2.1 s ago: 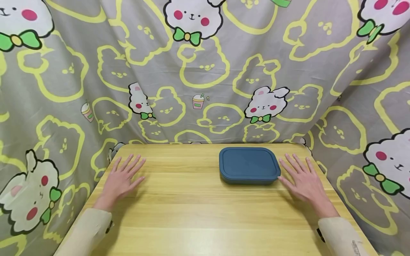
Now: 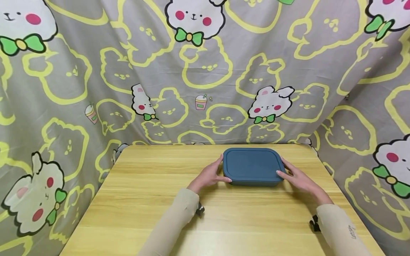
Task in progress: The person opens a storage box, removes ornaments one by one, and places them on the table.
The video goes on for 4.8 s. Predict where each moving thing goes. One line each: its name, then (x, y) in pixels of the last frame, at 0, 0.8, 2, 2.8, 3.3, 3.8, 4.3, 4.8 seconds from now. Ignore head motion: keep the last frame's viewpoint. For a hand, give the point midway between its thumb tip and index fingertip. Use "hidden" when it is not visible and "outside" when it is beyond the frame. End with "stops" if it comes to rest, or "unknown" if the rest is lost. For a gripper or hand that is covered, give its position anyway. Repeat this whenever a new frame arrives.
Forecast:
blue box lid: (253, 164) (257, 162) (260, 187) (260, 211) (259, 213) (258, 214) stops
left hand: (228, 167) (229, 164) (226, 180) (227, 202) (226, 204) (226, 206) stops
right hand: (282, 164) (287, 160) (293, 180) (292, 201) (289, 205) (289, 206) stops

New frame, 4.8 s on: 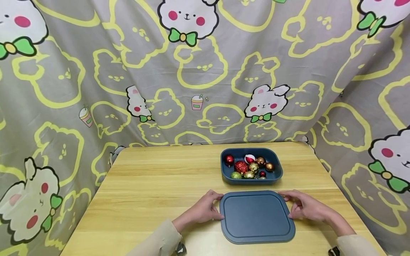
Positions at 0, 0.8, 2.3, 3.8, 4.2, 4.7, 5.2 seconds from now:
large red patterned ornament: (241, 166) (241, 166) (242, 168) (244, 165) (243, 161) (230, 154) (212, 154)
left hand: (224, 208) (224, 174) (245, 167) (246, 166) (245, 161) (231, 154) (213, 153)
right hand: (286, 206) (290, 166) (277, 154) stops

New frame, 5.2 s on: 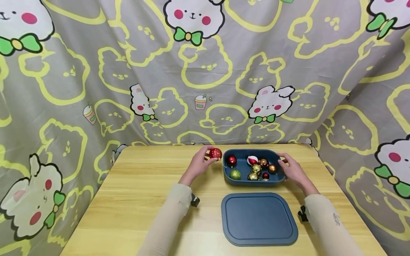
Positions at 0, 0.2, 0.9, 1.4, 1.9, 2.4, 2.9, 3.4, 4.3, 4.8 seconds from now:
large red patterned ornament: (215, 154) (214, 157) (214, 163) (217, 165) stops
green glitter ornament: (235, 175) (235, 175) (235, 175) (235, 175) (235, 175) (235, 175) (235, 175) (238, 175) (242, 169) (234, 163)
left hand: (216, 154) (214, 157) (215, 163) (216, 163) (218, 164) (230, 162) (240, 172) (242, 177) (245, 170) (237, 163)

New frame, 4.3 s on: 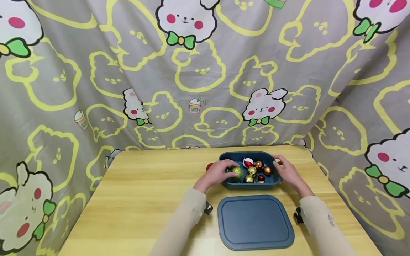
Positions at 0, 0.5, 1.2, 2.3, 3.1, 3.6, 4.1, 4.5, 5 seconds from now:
green glitter ornament: (236, 172) (229, 165) (211, 162) (198, 168) (200, 172) stops
left hand: (240, 173) (232, 166) (212, 162) (199, 167) (201, 171) (201, 168) (220, 163) (231, 165) (232, 166)

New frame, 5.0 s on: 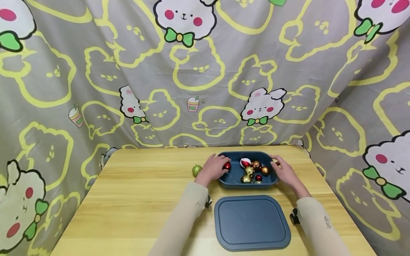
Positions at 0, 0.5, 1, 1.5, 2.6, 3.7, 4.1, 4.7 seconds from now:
shiny red ornament: (226, 166) (228, 168) (229, 167) (230, 166) (222, 159) (186, 160) (183, 163) (185, 169)
left hand: (230, 166) (232, 169) (233, 168) (233, 166) (223, 160) (187, 161) (184, 164) (185, 170)

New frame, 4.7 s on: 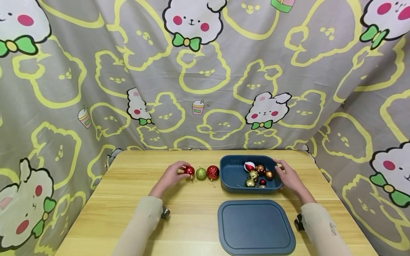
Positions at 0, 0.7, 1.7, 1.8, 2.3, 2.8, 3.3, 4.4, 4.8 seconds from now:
left hand: (189, 172) (190, 174) (190, 175) (190, 175) (198, 167) (224, 170) (247, 178) (255, 186) (255, 184)

